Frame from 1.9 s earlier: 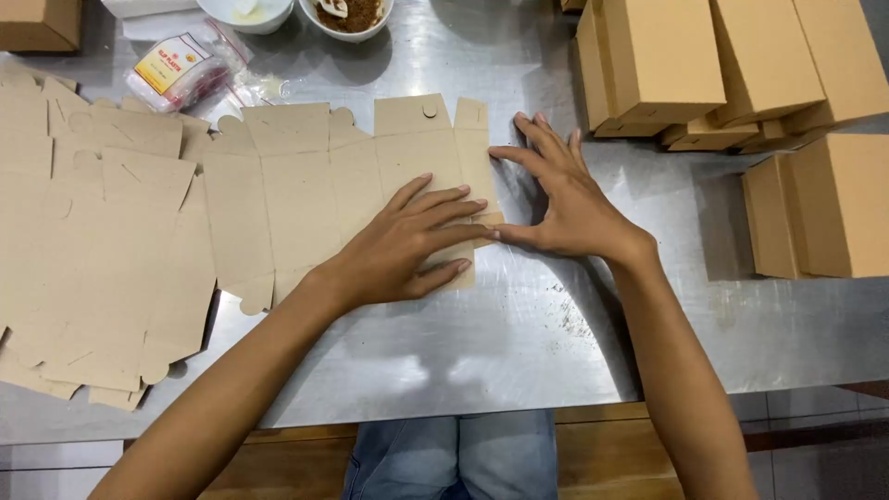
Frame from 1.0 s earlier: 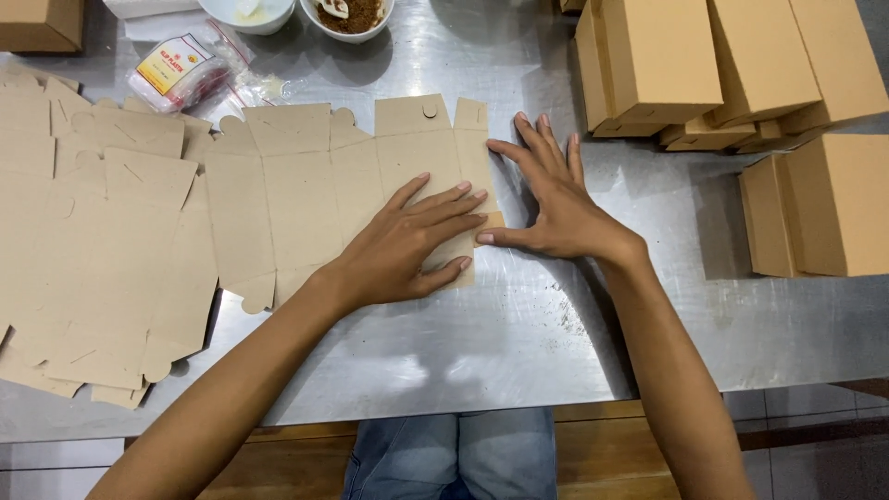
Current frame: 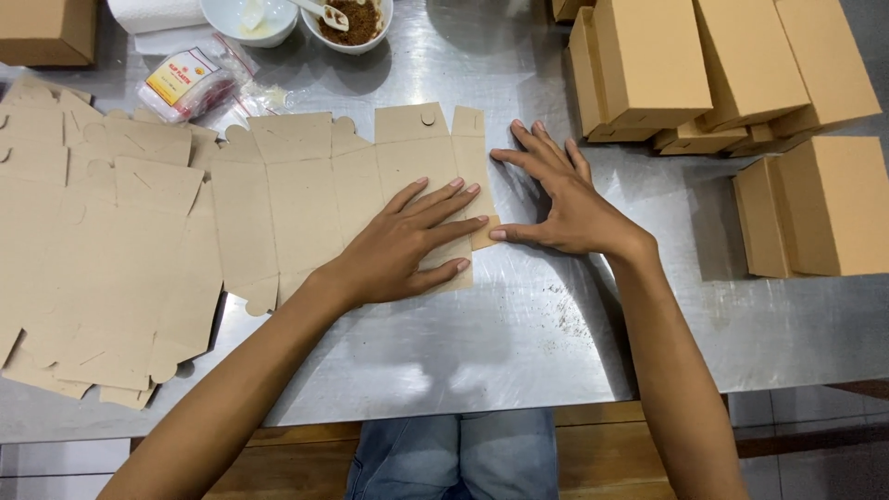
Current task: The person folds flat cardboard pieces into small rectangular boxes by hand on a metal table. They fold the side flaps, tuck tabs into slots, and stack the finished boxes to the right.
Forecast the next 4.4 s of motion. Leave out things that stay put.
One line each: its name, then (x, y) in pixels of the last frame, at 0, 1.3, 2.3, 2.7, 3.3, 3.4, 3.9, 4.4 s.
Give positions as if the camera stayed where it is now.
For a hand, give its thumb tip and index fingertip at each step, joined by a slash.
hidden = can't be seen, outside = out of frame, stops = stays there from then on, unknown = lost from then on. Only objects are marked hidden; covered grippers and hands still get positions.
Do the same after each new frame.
right hand: (492, 242)/(490, 157) (494, 246)/(493, 153) (496, 248)/(496, 155) (482, 250)/(495, 145) (485, 248)/(513, 123) (488, 250)/(512, 124) (492, 247)/(501, 138) (467, 237)/(495, 138)

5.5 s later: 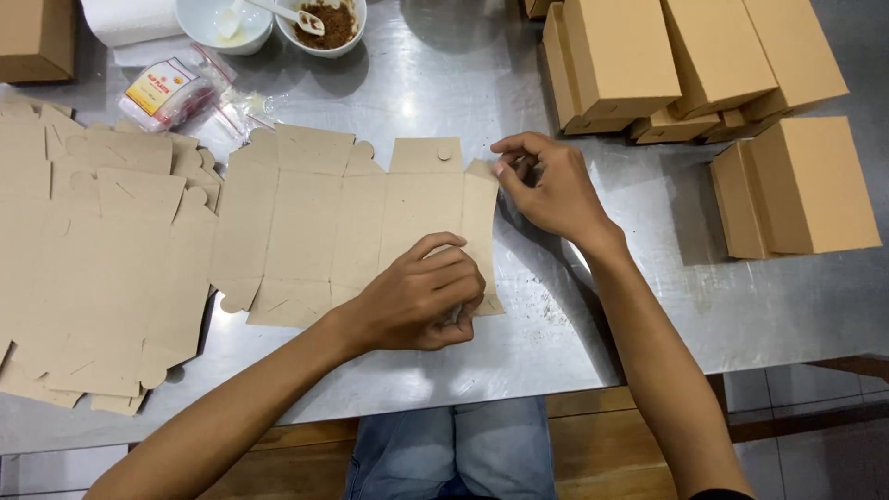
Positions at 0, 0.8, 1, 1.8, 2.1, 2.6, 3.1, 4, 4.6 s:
flat die-cut cardboard box blank: (358, 226) (410, 199) (389, 201) (386, 201) stops
left hand: (471, 309)/(473, 307) (477, 292)/(474, 223) (458, 260)/(454, 192) (478, 294)/(494, 260) (473, 291)/(489, 255) (468, 297)/(489, 255) stops
right hand: (502, 169)/(494, 152) (565, 205)/(560, 191) (532, 253)/(523, 239) (507, 251)/(522, 241) (507, 240)/(519, 237) (517, 250)/(529, 246) (506, 250)/(526, 244) (518, 260)/(523, 244) (520, 258)/(523, 243)

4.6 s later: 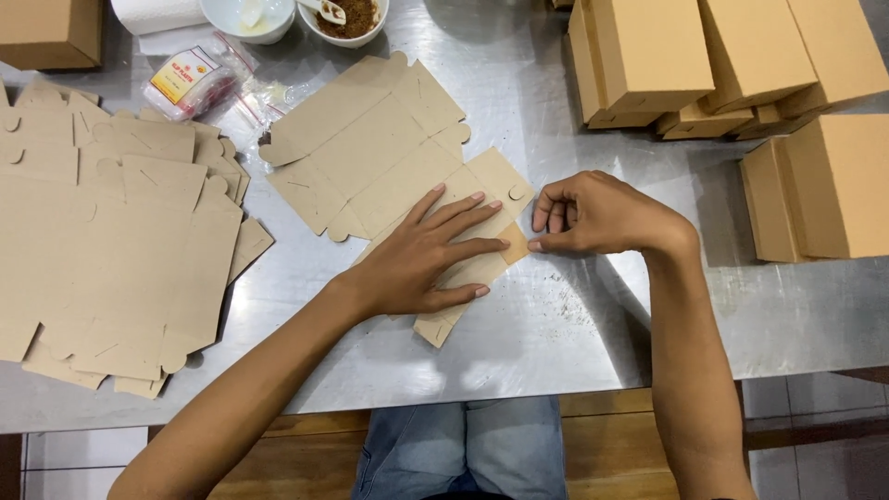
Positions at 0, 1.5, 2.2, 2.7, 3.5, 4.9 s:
left hand: (483, 293)/(506, 250) (484, 293)/(506, 251) (485, 293)/(506, 248) (487, 313)/(507, 250) (480, 299)/(509, 247) (495, 278)/(492, 199)
right hand: (539, 253)/(544, 238) (530, 254)/(542, 237) (521, 231)/(540, 231) (526, 249)/(542, 232) (534, 257)/(541, 236) (531, 196)/(524, 201)

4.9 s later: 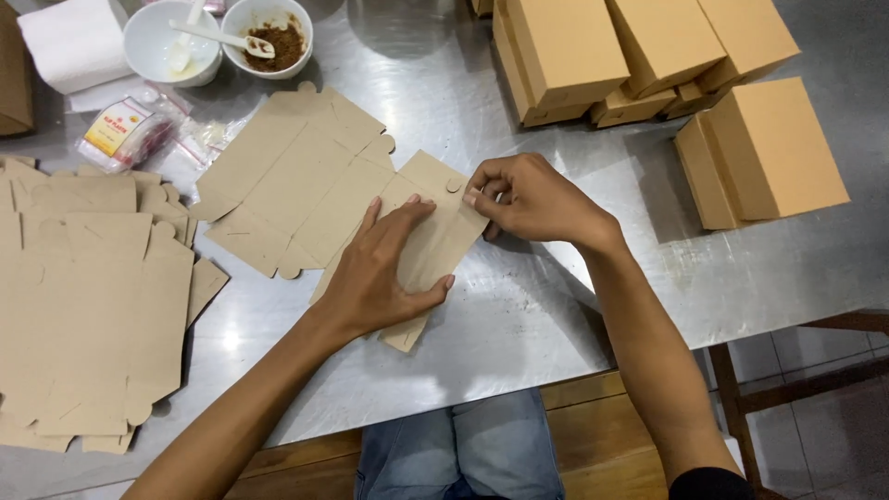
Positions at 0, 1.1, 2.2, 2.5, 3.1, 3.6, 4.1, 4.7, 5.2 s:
flat die-cut cardboard box blank: (347, 211) (327, 207) (323, 206) (322, 206) (324, 207) (325, 205) (342, 211) (330, 207) (329, 205)
left hand: (449, 283)/(436, 207) (396, 255)/(417, 214) (389, 274)/(392, 204) (389, 275)/(392, 205) (390, 275)/(393, 201) (367, 250)/(355, 169) (390, 232)/(341, 171) (429, 286)/(410, 196) (403, 240)/(404, 215)
right hand: (471, 200)/(467, 204) (453, 210)/(453, 186) (440, 233)/(439, 156) (425, 251)/(420, 166) (399, 287)/(387, 195) (413, 283)/(413, 252) (466, 220)/(459, 194) (452, 213)/(444, 174) (460, 205)/(443, 177)

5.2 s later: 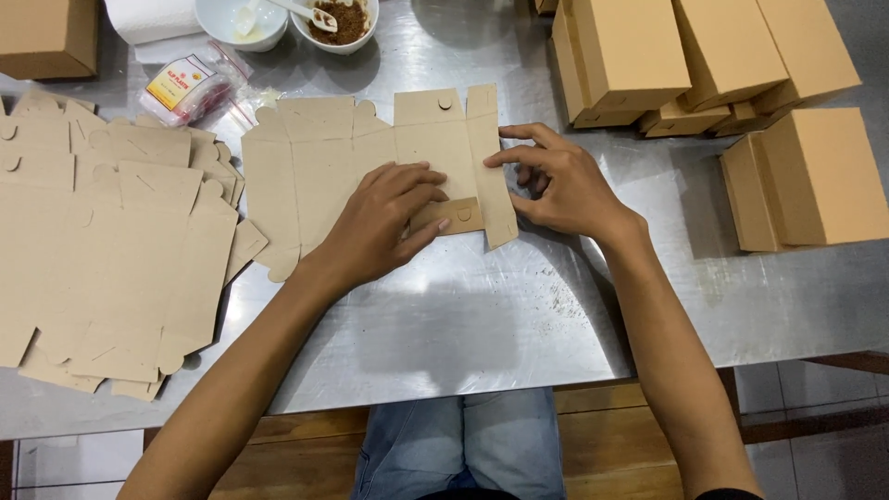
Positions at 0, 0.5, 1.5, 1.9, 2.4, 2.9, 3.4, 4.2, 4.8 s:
flat die-cut cardboard box blank: (375, 182) (385, 188) (403, 187) (402, 190) (406, 185) (413, 217) (400, 225) (368, 203) (367, 196)
left hand: (443, 225)/(446, 201) (455, 231)/(451, 225) (460, 243)/(473, 224) (467, 268)/(482, 240) (456, 226)/(467, 218) (455, 238)/(464, 222) (462, 227)/(478, 205) (444, 176)/(445, 170) (442, 177)/(449, 164)
right hand: (502, 197)/(490, 167) (499, 188)/(496, 153) (501, 161)/(500, 129) (510, 164)/(505, 134) (524, 167)/(514, 150) (536, 174)/(517, 134) (510, 211)/(505, 150) (449, 209)/(466, 108) (446, 195)/(458, 112)

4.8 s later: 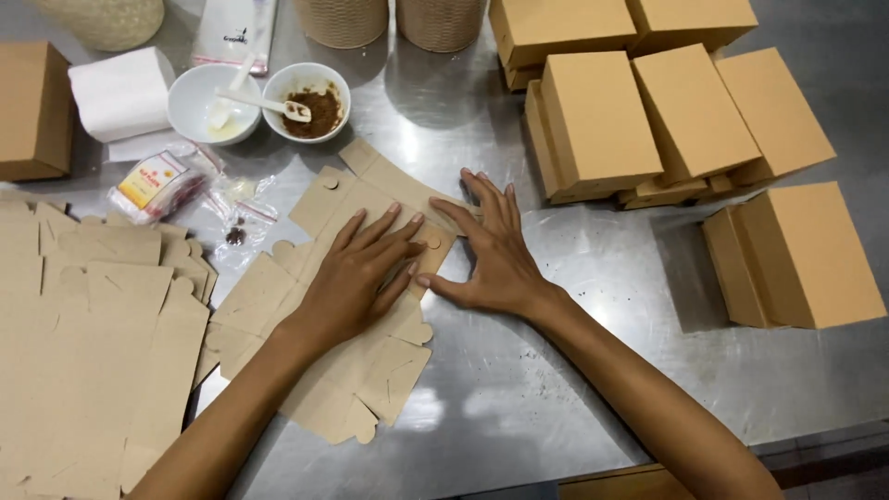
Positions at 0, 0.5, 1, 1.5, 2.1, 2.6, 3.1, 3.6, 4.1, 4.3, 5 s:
left hand: (415, 268)/(422, 254) (416, 268)/(424, 252) (414, 271)/(429, 240) (415, 272)/(432, 239) (420, 269)/(432, 240) (419, 269)/(431, 240) (417, 268)/(432, 239) (417, 268)/(430, 239) (415, 268)/(430, 240) (413, 269)/(430, 239) (417, 270)/(425, 234)
right hand: (420, 285)/(430, 201) (444, 245)/(432, 200) (452, 237)/(436, 201) (417, 296)/(432, 199) (439, 251)/(437, 199) (420, 285)/(437, 198) (431, 263)/(432, 200) (456, 238)/(435, 201) (441, 257)/(431, 205) (429, 271)/(424, 211) (443, 263)/(433, 208)

